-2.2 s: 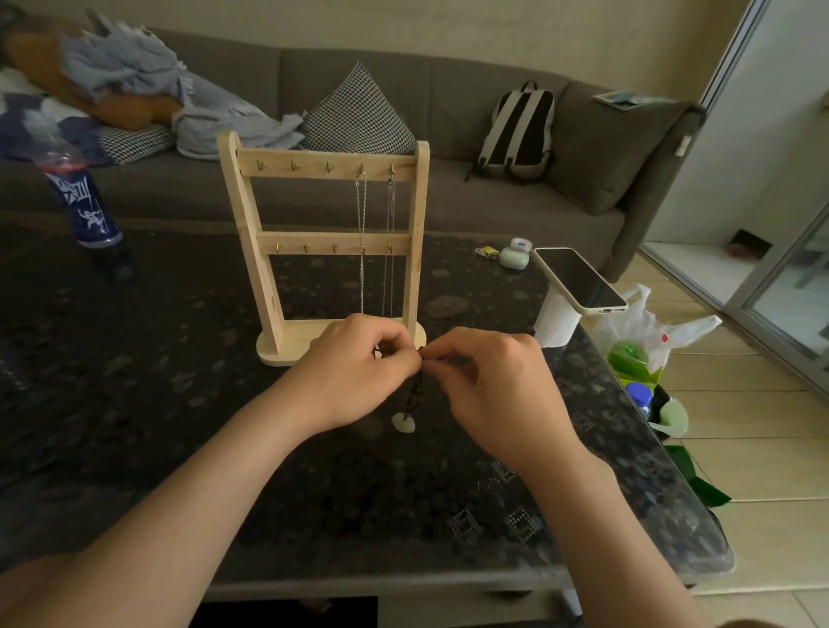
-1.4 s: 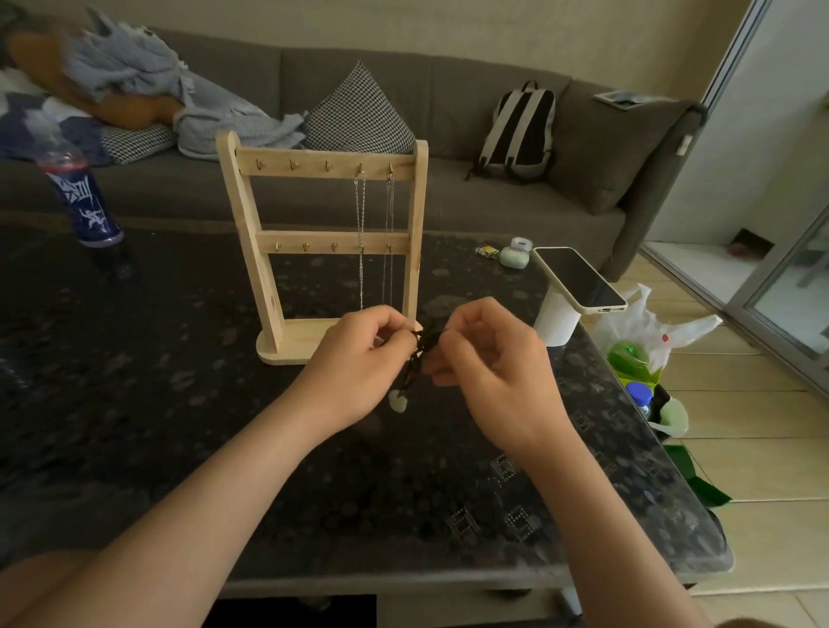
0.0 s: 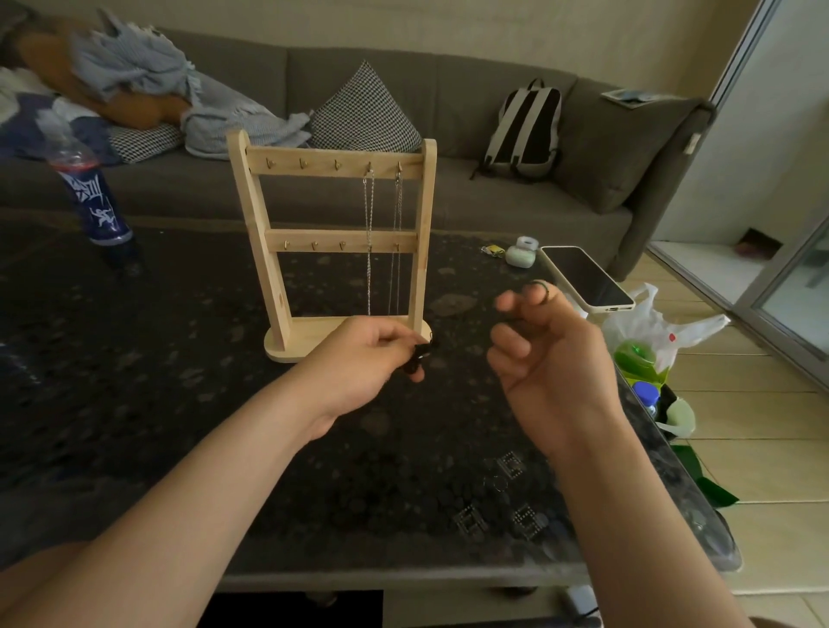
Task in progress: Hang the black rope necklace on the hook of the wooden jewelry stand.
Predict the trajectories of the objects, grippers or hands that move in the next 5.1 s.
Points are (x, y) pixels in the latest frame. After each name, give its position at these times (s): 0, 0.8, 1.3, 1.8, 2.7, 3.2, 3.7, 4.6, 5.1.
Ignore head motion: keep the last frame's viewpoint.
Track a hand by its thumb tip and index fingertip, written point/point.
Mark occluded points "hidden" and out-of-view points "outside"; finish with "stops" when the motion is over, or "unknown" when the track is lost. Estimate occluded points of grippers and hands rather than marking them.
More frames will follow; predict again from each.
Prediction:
black rope necklace with pale pendant: (417, 357) (423, 344) (415, 339) (422, 339) (434, 354) (432, 356) (431, 351) (441, 350) (436, 347)
left hand: (408, 340)/(431, 344) (427, 342)/(434, 337) (431, 346)/(441, 331) (431, 344)/(443, 320) (429, 336)/(440, 337) (429, 330)/(438, 338) (431, 323)/(446, 348) (434, 334)/(438, 332) (417, 327)/(437, 332)
right hand: (517, 315)/(529, 303) (459, 343)/(446, 325) (437, 350)/(440, 343) (439, 354)/(441, 342) (459, 340)/(447, 337) (449, 345)/(447, 343) (454, 340)/(446, 351) (467, 339)/(463, 346) (455, 347)/(463, 359)

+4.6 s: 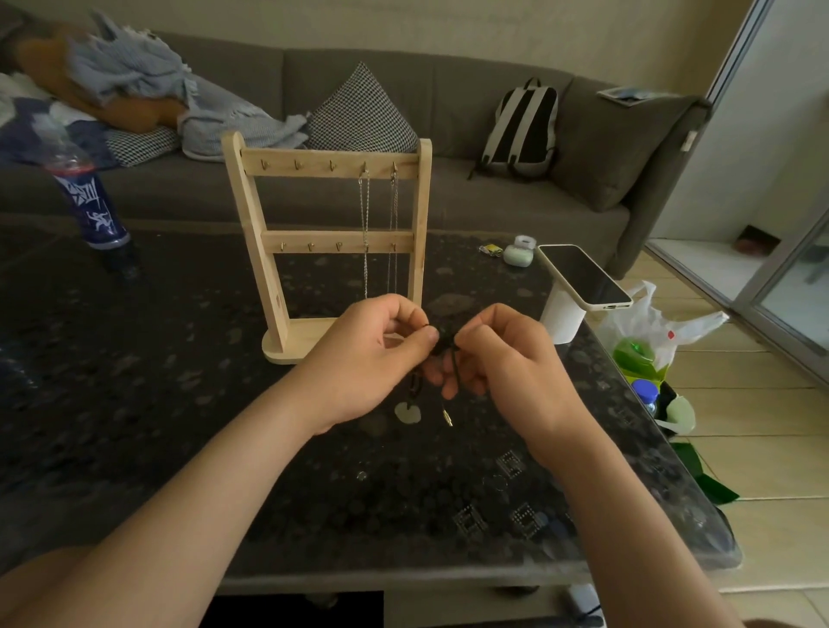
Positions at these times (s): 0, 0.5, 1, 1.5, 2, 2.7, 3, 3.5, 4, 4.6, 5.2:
black rope necklace with pale pendant: (438, 350) (434, 346) (426, 356) (437, 358) (404, 363) (418, 350) (413, 340) (431, 342) (428, 342) (437, 336) (442, 333)
left hand: (431, 333)/(435, 332) (414, 327)/(434, 331) (430, 328)/(438, 347) (389, 309)/(400, 310) (371, 300)/(389, 312) (415, 338)/(412, 290) (407, 337)/(399, 278) (419, 334)/(399, 284) (417, 333)/(444, 317) (420, 326)/(438, 334) (424, 322)/(437, 319)
right hand: (464, 338)/(460, 345) (452, 346)/(460, 359) (471, 340)/(477, 358) (464, 348)/(457, 368) (438, 362)/(429, 356) (423, 357)/(429, 342) (428, 358)/(428, 339) (428, 358)/(440, 342) (450, 342)/(437, 349) (470, 342)/(460, 340) (458, 328)/(445, 351)

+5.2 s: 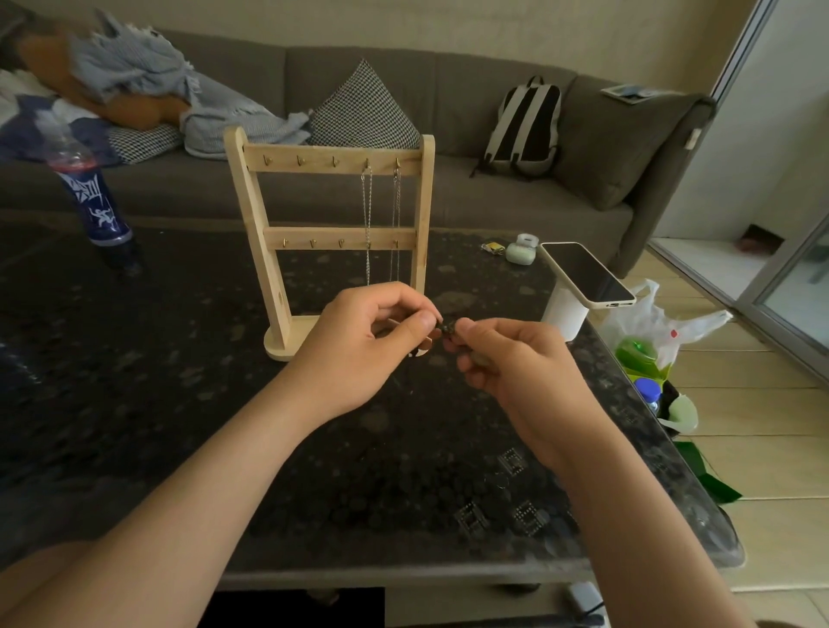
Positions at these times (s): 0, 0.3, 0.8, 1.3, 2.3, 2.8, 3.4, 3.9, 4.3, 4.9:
black rope necklace with pale pendant: (444, 330) (444, 335) (440, 316) (439, 329) (441, 341) (436, 331) (429, 347) (433, 351) (439, 348) (433, 353)
left hand: (427, 319)/(440, 316) (429, 320)/(443, 329) (419, 313)/(434, 306) (430, 317)/(441, 310) (429, 327)/(439, 312) (437, 338)/(448, 312) (437, 354)/(445, 338) (429, 339)/(433, 329) (434, 339)/(448, 321) (428, 358)/(440, 343)
right hand: (461, 325)/(447, 348) (456, 334)/(453, 352) (466, 311)/(459, 319) (454, 326)/(455, 314) (455, 343)/(437, 370) (457, 332)/(443, 330) (450, 344)/(432, 357) (443, 354)/(433, 361) (452, 347)/(445, 345) (456, 344)/(485, 313)

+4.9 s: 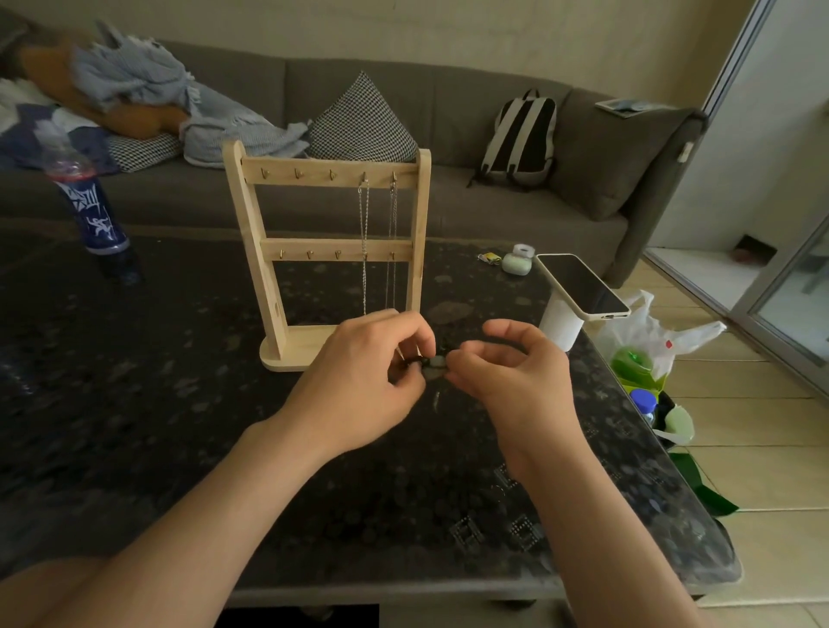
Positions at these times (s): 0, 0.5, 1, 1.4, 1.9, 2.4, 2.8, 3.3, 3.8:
black rope necklace with pale pendant: (429, 365) (445, 361) (426, 364) (433, 358) (427, 370) (422, 369) (431, 365) (435, 367) (429, 346)
left hand: (423, 370)/(436, 355) (446, 356)/(446, 341) (398, 320)/(387, 302) (435, 374)/(430, 302) (436, 370)/(430, 313) (415, 368)/(435, 319) (425, 350)/(442, 336) (416, 350)/(431, 338) (413, 346)/(429, 337)
right hand: (451, 357)/(481, 325) (454, 356)/(479, 325) (461, 360)/(451, 323) (461, 353)/(451, 315) (450, 361)/(446, 325) (442, 365)/(422, 346) (441, 364)/(429, 375) (453, 351)/(429, 363) (459, 335)/(439, 341)

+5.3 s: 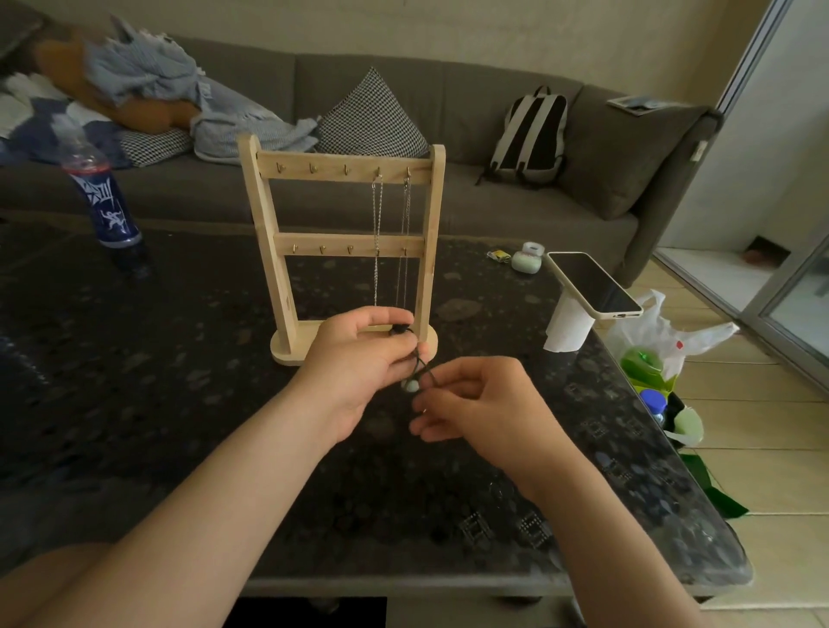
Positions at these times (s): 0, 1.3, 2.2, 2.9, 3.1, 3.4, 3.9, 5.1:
black rope necklace with pale pendant: (414, 352) (435, 350) (424, 417) (433, 373) (436, 350) (437, 350) (433, 365) (439, 358)
left hand: (412, 344)/(414, 316) (433, 327)/(438, 360) (424, 431)/(430, 396) (429, 375)/(430, 357) (433, 354)/(435, 335) (435, 350)/(443, 336) (434, 340)/(437, 329) (427, 338)/(452, 339)
right hand: (426, 399)/(423, 388) (447, 341)/(441, 336) (482, 432)/(479, 424) (459, 369)/(440, 354) (466, 350)/(446, 338) (452, 361)/(447, 339) (463, 346)/(458, 339) (464, 333)/(449, 344)

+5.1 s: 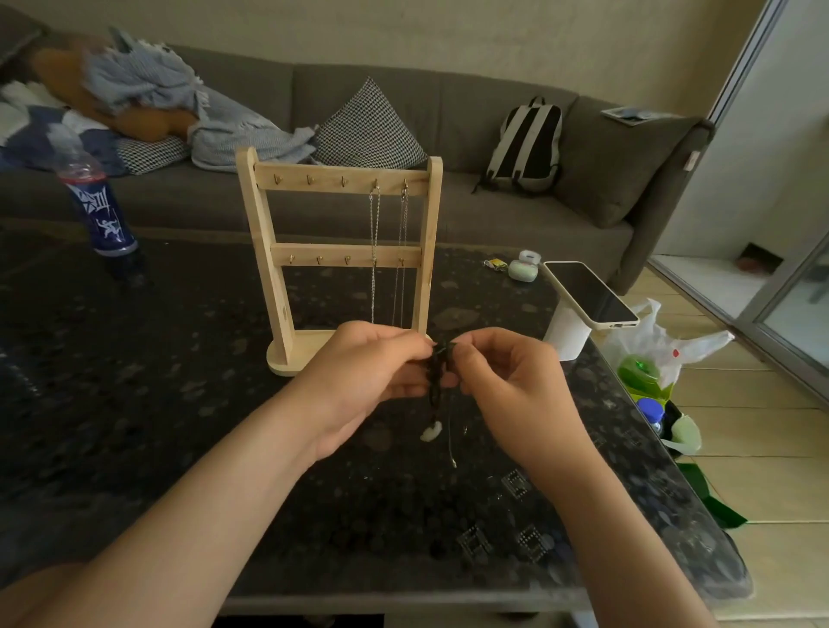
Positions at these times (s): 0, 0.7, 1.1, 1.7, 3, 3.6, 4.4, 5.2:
black rope necklace with pale pendant: (437, 370) (440, 361) (447, 375) (459, 361) (465, 355) (473, 353) (458, 367) (453, 367)
left hand: (425, 349)/(449, 351) (436, 349)/(445, 335) (440, 363)/(446, 356) (437, 338)/(440, 333) (437, 347)/(462, 336) (455, 368)/(456, 321) (430, 329)/(440, 321) (453, 331)/(456, 357)
right hand: (462, 345)/(447, 356) (459, 347)/(447, 344) (458, 357)/(443, 362) (469, 338)/(450, 355) (481, 347)/(473, 364) (482, 344)/(472, 345) (470, 350)/(457, 367) (466, 349)/(445, 361)

